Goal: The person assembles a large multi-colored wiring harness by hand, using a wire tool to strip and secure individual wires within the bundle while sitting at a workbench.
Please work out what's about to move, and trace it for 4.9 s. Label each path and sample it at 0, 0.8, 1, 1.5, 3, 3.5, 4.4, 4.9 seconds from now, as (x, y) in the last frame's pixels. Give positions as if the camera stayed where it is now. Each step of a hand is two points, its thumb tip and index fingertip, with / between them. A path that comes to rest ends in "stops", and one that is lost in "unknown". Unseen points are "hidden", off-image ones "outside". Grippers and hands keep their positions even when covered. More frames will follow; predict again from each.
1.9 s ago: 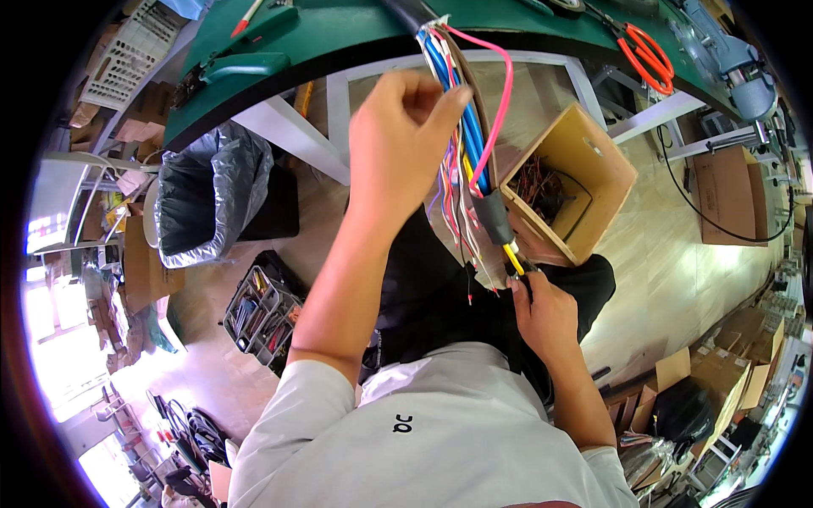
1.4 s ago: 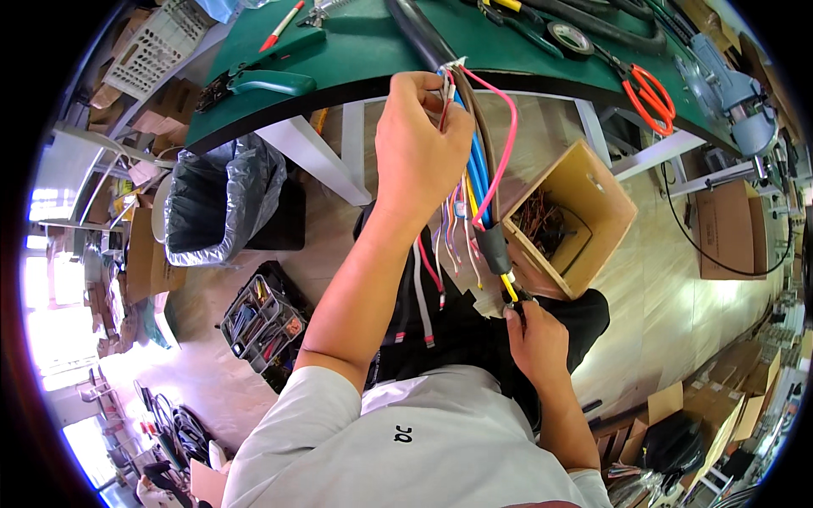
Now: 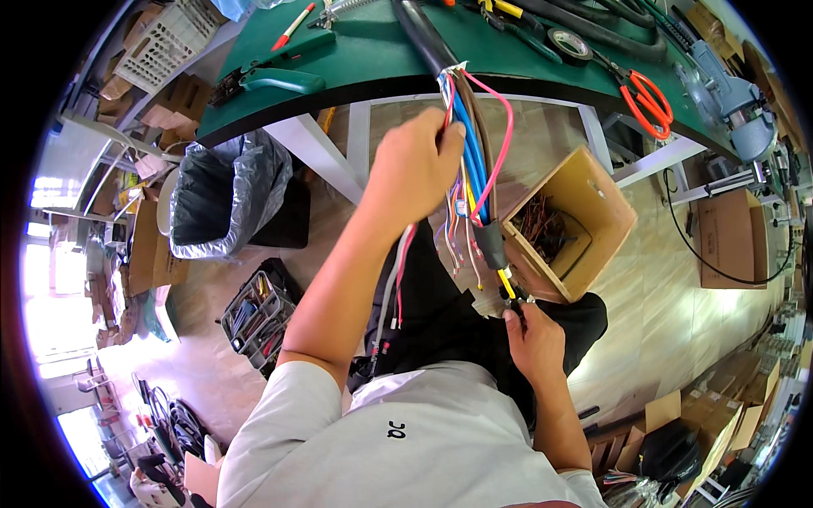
multi-colored wiring harness: (474, 178) (482, 180) (484, 182) (476, 171) (480, 168) (486, 159) (475, 206) (472, 213)
left hand: (457, 125)/(441, 141) (435, 196)/(437, 201) (448, 203)/(438, 189) (470, 232)/(449, 204) (510, 273)/(490, 252) (510, 241)/(514, 229) (496, 296)/(497, 263) (494, 305)/(495, 266)
right hand: (509, 312)/(524, 317) (513, 314)/(523, 318) (512, 312)/(524, 319) (468, 219)/(479, 208) (477, 186)/(496, 205) (474, 187)/(500, 203) (474, 191)/(489, 188) (471, 197)/(488, 198)

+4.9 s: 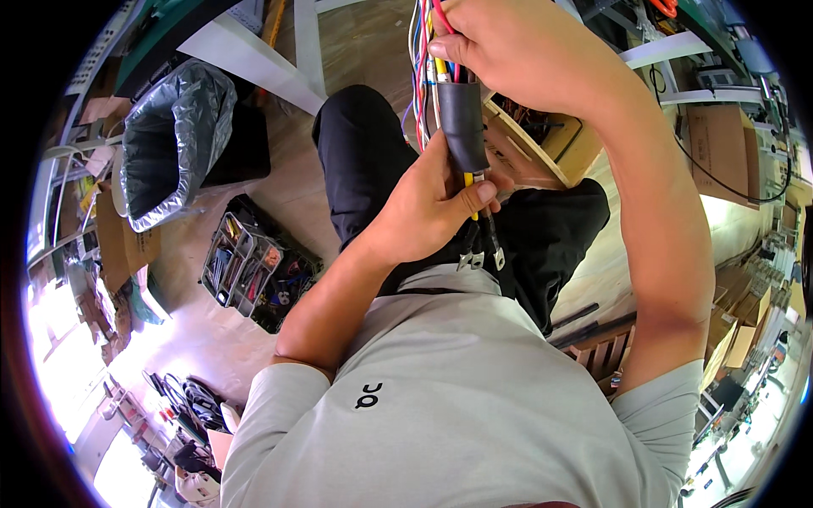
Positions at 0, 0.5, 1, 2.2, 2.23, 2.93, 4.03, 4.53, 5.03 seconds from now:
multi-colored wiring harness: (448, 69) (446, 64) (460, 71) (470, 58) (470, 59) (463, 66) (458, 92) (454, 93) (458, 101)
left hand: (492, 182)/(485, 137) (494, 191)/(479, 129) (499, 200)/(496, 130) (503, 206)/(542, 157) (503, 206)/(541, 154) (483, 192)/(515, 127) (475, 201)/(501, 128) (473, 203)/(501, 131) (475, 207)/(492, 128)
right hand: (446, 42)/(469, 47) (451, 39)/(479, 55) (466, 40)/(468, 36) (447, 3)/outside (452, 7)/outside (463, 16)/(460, 1) (454, 33)/(451, 15) (472, 56)/(459, 34) (437, 16)/(446, 15)

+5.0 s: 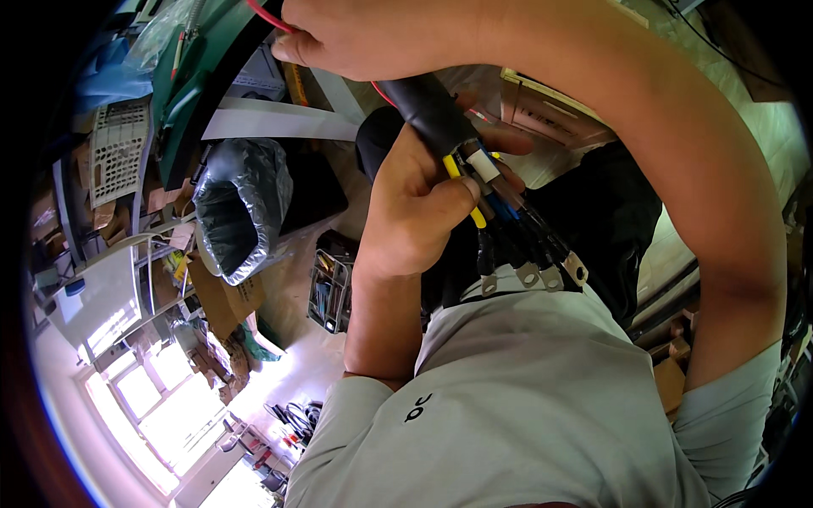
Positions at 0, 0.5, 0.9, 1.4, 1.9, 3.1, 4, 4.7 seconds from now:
multi-colored wiring harness: (412, 94) (413, 90) (400, 47) (396, 49) (406, 45) (403, 49) (413, 56) (420, 55)
left hand: (472, 186)/(473, 100) (469, 190)/(478, 97) (474, 176)/(497, 98) (485, 175)/(495, 89) (498, 162)/(498, 93) (460, 110)/(482, 90) (480, 103)/(467, 75) (483, 109)/(470, 84)
right hand: (344, 38)/(362, 28) (391, 47)/(392, 37) (534, 184)/(523, 124) (525, 177)/(506, 138) (536, 166)/(544, 153) (541, 199)/(555, 202) (513, 159)/(516, 160) (508, 157)/(516, 154)

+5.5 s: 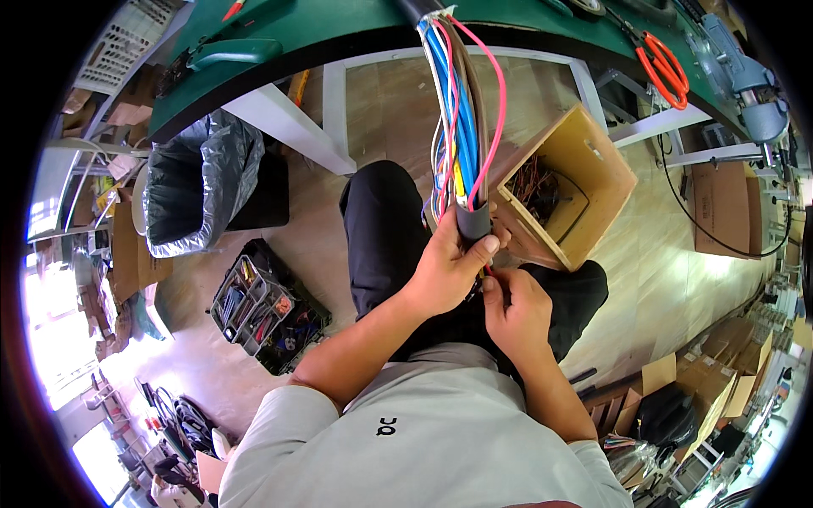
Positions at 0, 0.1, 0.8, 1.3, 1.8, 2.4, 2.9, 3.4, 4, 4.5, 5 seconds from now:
multi-colored wiring harness: (464, 159) (464, 156) (466, 157) (460, 174) (467, 177) (457, 180) (455, 166) (455, 152) (469, 176) (495, 176) (528, 193)
left hand: (496, 239)/(490, 207) (495, 239)/(490, 207) (496, 236)/(490, 210) (468, 214)/(492, 208) (459, 214)/(492, 210) (463, 218)/(489, 225) (458, 213)/(492, 225) (446, 202)/(493, 208) (482, 237)/(506, 214) (469, 220)/(487, 213) (470, 202)/(476, 212)
right hand: (487, 278)/(497, 276) (495, 267)/(508, 260) (501, 124)/(494, 121) (469, 147)/(468, 139) (493, 139)/(490, 146) (464, 150)/(478, 163) (475, 188)/(480, 193) (454, 195)/(473, 194) (502, 309)/(516, 311) (507, 318)/(532, 325) (515, 344)/(537, 343)

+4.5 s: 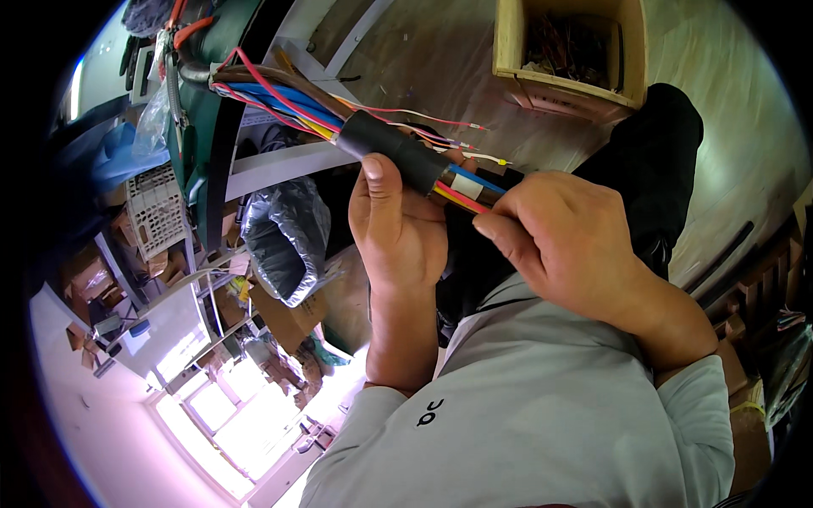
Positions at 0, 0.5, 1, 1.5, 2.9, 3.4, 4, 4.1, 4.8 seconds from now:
multi-colored wiring harness: (324, 119) (323, 116) (335, 103) (327, 95) (403, 62) (402, 63) (391, 79) (389, 77) (377, 84)
left hand: (348, 165)/(403, 130) (326, 157)/(382, 141) (285, 109)/(342, 88) (261, 115)/(340, 82) (480, 168)/(455, 119) (462, 142)/(391, 117) (450, 128)/(386, 113) (448, 127)/(386, 112) (444, 124)/(386, 113)
right hand: (486, 224)/(521, 219) (503, 255)/(517, 245) (548, 250)/(571, 234) (568, 268)/(584, 256) (532, 177)/(540, 162) (538, 183)/(542, 134) (546, 159)/(546, 142) (544, 158)/(547, 144) (529, 171)/(538, 122)

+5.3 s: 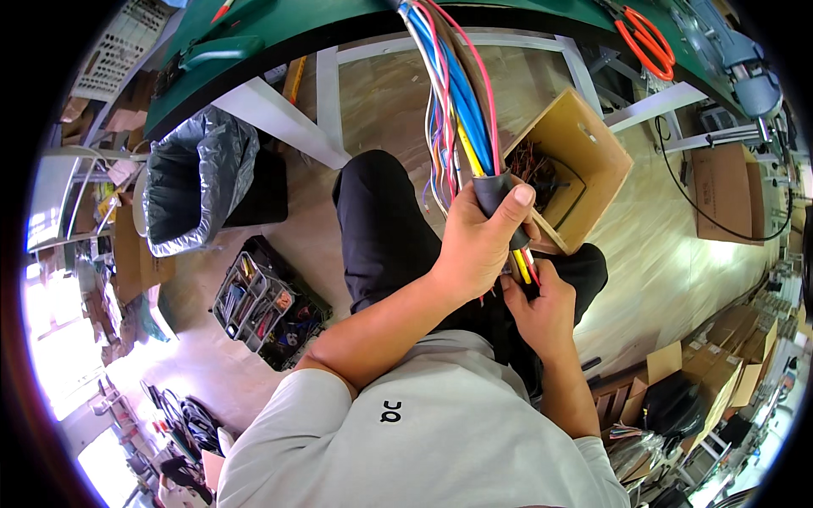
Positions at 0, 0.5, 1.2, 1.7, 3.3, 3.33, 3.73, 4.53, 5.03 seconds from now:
multi-colored wiring harness: (475, 133) (485, 132) (466, 116) (459, 119) (492, 178) (493, 178) (466, 126) (460, 107) (472, 110)
left hand: (528, 188)/(523, 201) (528, 179)/(525, 203) (512, 146)/(513, 173) (502, 140)/(507, 166) (501, 90)/(497, 129) (498, 90)/(496, 129) (480, 105)/(505, 146) (447, 137)/(517, 165) (458, 131)/(530, 179)
right hand: (503, 279)/(523, 268) (502, 287)/(522, 283) (520, 275)/(513, 281) (511, 289)/(545, 264) (506, 268)/(527, 263) (507, 266)/(528, 261) (550, 247)/(561, 236) (560, 269)/(571, 271) (529, 295)/(542, 293)

